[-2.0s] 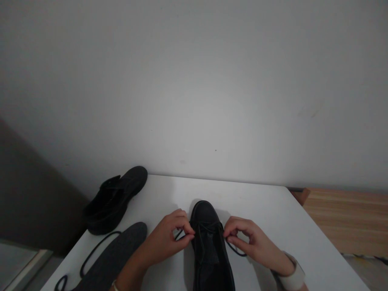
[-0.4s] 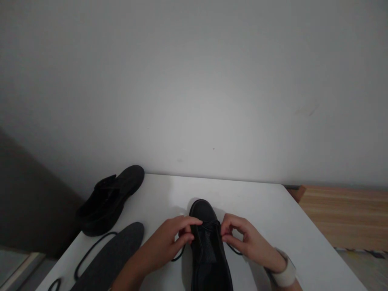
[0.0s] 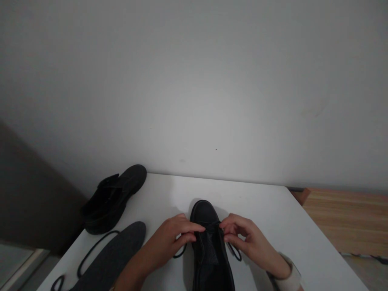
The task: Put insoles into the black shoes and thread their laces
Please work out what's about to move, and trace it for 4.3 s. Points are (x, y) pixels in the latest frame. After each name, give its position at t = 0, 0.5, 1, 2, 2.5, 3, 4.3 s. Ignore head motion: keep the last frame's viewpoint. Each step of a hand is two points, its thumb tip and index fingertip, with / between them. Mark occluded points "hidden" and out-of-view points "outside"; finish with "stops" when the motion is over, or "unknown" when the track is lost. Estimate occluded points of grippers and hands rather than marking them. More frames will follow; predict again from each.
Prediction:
black shoelace: (210, 227) (210, 227) (210, 229) (207, 232) (215, 245) (210, 244) (209, 238)
left hand: (197, 234)/(206, 230) (191, 236)/(205, 227) (192, 235)/(203, 229) (192, 240)/(204, 240) (197, 253)/(207, 265) (175, 243)/(176, 239) (197, 260)/(200, 277)
right hand: (221, 235)/(219, 230) (220, 252)/(216, 237) (227, 252)/(212, 233) (220, 239)/(210, 241) (256, 280)/(252, 281) (294, 255)/(285, 250) (230, 275)/(224, 284)

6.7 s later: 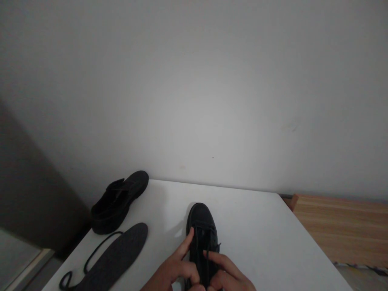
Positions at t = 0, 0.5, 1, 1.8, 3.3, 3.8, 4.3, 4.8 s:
black shoelace: (203, 241) (206, 245) (210, 251) (202, 218) (202, 227) stops

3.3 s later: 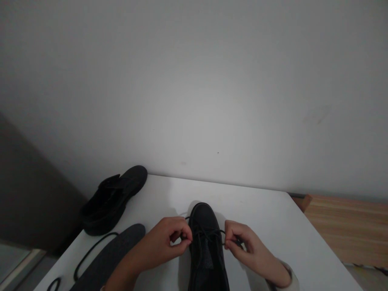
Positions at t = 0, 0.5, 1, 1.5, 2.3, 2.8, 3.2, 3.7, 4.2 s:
left hand: (184, 242)/(190, 245) (183, 243)/(189, 244) (189, 241)/(191, 243) (188, 241)/(190, 245) (192, 246)/(200, 238) (194, 246)/(204, 238) (194, 247)/(205, 236) (199, 250)/(202, 245) (201, 263)/(209, 251)
right hand: (224, 240)/(232, 249) (226, 250)/(231, 252) (224, 250)/(229, 253) (223, 250)/(228, 252) (222, 250)/(228, 252) (217, 243)/(223, 255) (222, 247)/(221, 251) (223, 251)/(217, 253) (220, 268)/(217, 256)

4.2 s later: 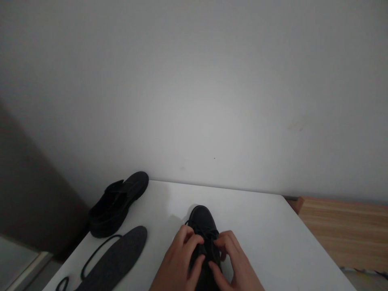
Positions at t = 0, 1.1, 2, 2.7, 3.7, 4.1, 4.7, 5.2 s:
black shoelace: (206, 235) (203, 237) (205, 248) (205, 239) (205, 241) (205, 241) (207, 253) (210, 262)
left hand: (198, 258)/(206, 247) (198, 252)/(207, 249) (180, 250)/(191, 258) (189, 254)/(192, 264) (197, 276)/outside (192, 264)/(193, 280) (210, 263)/(209, 282) (207, 275)/(208, 272)
right hand: (216, 263)/(212, 252) (218, 254)/(203, 248) (251, 285)/(245, 286) (218, 257)/(218, 269) (217, 274)/(214, 289) (221, 269)/(221, 280) unknown

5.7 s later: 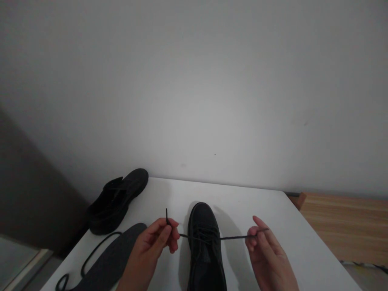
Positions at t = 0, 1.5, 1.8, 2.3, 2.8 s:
left hand: (172, 225)/(177, 227) (182, 250)/(189, 256) (185, 246)/(193, 252) (189, 248)/(196, 254) (195, 264)/(208, 248)
right hand: (259, 230)/(253, 220) (225, 251)/(217, 253) (224, 252)/(216, 252) (220, 261)/(213, 249) (222, 258)/(207, 239)

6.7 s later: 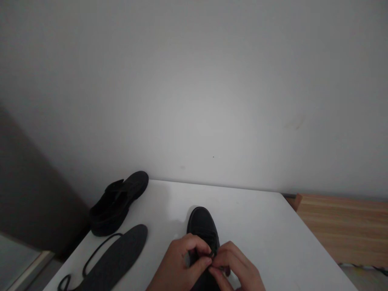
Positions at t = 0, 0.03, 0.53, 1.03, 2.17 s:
black shoelace: (209, 242) (209, 242) (205, 231) (203, 236) (207, 236)
left hand: (205, 260)/(210, 261) (204, 262)/(210, 262) (217, 265)/(218, 257) (200, 253)/(208, 258) (206, 254)/(212, 256)
right hand: (215, 266)/(214, 274) (214, 268)/(214, 275) (213, 250)/(204, 238) (216, 245)/(208, 247) unknown

